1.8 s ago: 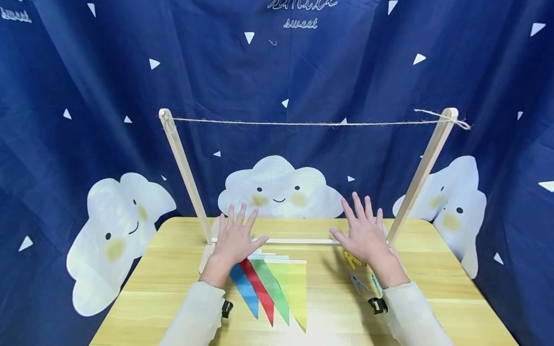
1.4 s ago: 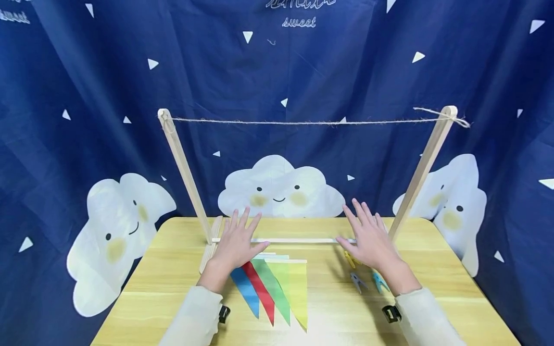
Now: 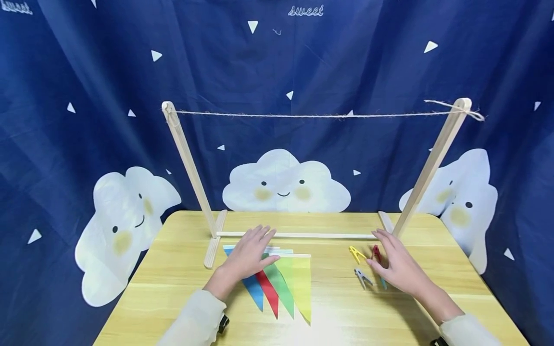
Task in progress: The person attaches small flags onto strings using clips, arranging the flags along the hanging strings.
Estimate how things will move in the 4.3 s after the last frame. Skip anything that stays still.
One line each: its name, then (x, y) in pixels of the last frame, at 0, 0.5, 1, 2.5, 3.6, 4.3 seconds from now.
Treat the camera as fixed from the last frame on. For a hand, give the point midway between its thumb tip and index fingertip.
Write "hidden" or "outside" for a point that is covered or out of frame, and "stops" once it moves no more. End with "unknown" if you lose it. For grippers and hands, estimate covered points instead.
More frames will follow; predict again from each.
yellow triangular flag: (299, 279) (299, 279) (299, 279) (299, 279) (303, 274) (309, 257)
light blue clothespin: (383, 282) (383, 282) (383, 282) (384, 276) (386, 273) (384, 257)
left hand: (276, 245) (278, 253) (279, 257) (279, 259) (284, 257) (287, 247)
right hand: (369, 247) (376, 260) (378, 272) (383, 285) (385, 281) (387, 264)

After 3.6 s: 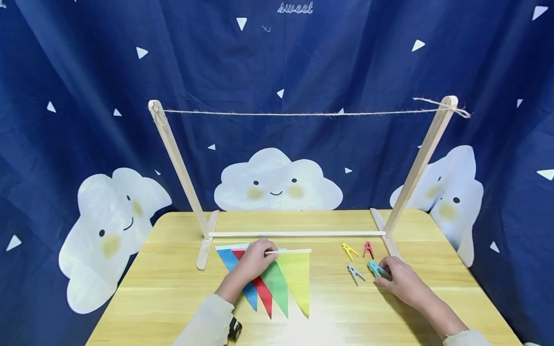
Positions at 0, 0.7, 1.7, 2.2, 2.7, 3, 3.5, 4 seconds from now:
yellow triangular flag: (296, 273) (302, 255) (295, 245) (299, 236) (304, 227) (305, 219) (313, 208) (329, 202)
light blue clothespin: (377, 269) (376, 254) (375, 234) (374, 219) (379, 201) (380, 194) (387, 181) (391, 170)
left hand: (277, 257) (280, 246) (286, 230) (289, 221) (292, 213) (293, 204) (301, 193) (315, 186)
right hand: (377, 277) (378, 261) (377, 238) (375, 222) (380, 203) (382, 196) (391, 184) (396, 171)

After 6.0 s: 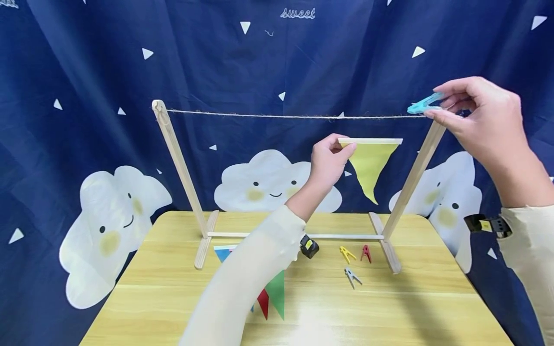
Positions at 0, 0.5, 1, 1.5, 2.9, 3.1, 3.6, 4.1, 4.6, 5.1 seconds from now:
yellow triangular flag: (370, 162) (381, 158) (393, 153) (398, 147) (408, 145) (409, 145) (408, 146) (407, 147) (409, 147) (411, 149)
light blue clothespin: (425, 105) (423, 99) (425, 102) (426, 104) (414, 115) stops
left hand: (354, 143) (363, 138) (374, 134) (378, 130) (388, 122) (389, 122) (389, 123) (388, 124) (387, 125) (382, 128)
right hand: (435, 99) (433, 92) (436, 92) (435, 93) (422, 101) (421, 103) (419, 106) (419, 107) (418, 107) (428, 110)

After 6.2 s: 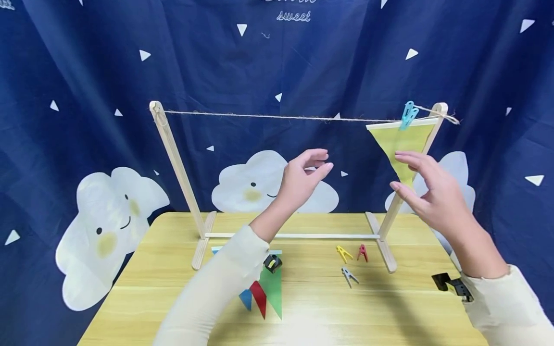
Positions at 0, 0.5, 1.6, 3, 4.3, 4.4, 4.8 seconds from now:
left hand: (329, 158) (303, 181) (269, 221) (253, 253) stops
right hand: (395, 170) (380, 194) (355, 232) (346, 274) (350, 284) stops

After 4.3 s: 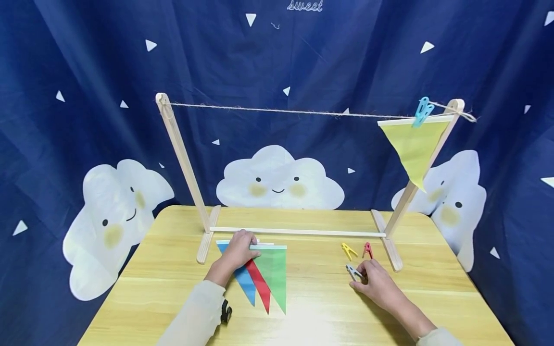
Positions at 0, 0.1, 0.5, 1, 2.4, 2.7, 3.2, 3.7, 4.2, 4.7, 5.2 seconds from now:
green triangular flag: (273, 269) (273, 269) (273, 269) (273, 269) (273, 266) (276, 262) (281, 252) (285, 242) (288, 231) (290, 217) (297, 205)
gray clothespin: (354, 273) (354, 273) (354, 273) (354, 273) (358, 260) (359, 251) (361, 240) (360, 226) (358, 213) (358, 198) (357, 181)
left hand: (256, 251) (256, 251) (255, 252) (256, 252) (260, 245) (262, 241) (266, 233) (269, 223) (271, 214) (274, 201) (281, 188)
right hand: (355, 282) (355, 282) (355, 282) (354, 281) (359, 266) (361, 256) (361, 243) (361, 228) (360, 215) (361, 201) (362, 184)

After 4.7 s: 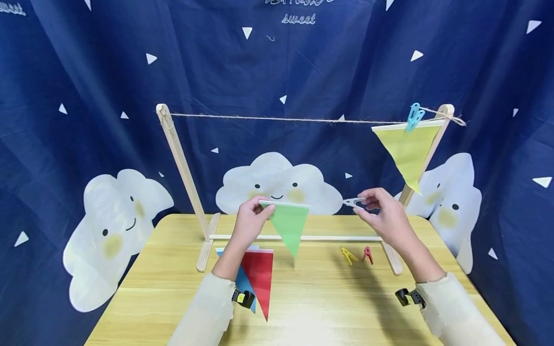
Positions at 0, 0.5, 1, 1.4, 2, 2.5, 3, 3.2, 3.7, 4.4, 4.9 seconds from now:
green triangular flag: (289, 222) (295, 210) (305, 199) (309, 194) (316, 185) (320, 180) (326, 173) (328, 170) (332, 162) (337, 158) (340, 155)
gray clothespin: (354, 202) (353, 185) (353, 172) (355, 159) (359, 137) (361, 126) (360, 112) (361, 107) (364, 107) (360, 111) (357, 116)
left hand: (272, 206) (279, 193) (286, 182) (290, 175) (298, 165) (304, 159) (308, 152) (310, 149) (313, 138) (316, 135) (320, 131)
right hand: (358, 205) (358, 188) (357, 173) (360, 160) (364, 137) (367, 123) (365, 109) (367, 104) (368, 103) (364, 105) (359, 109)

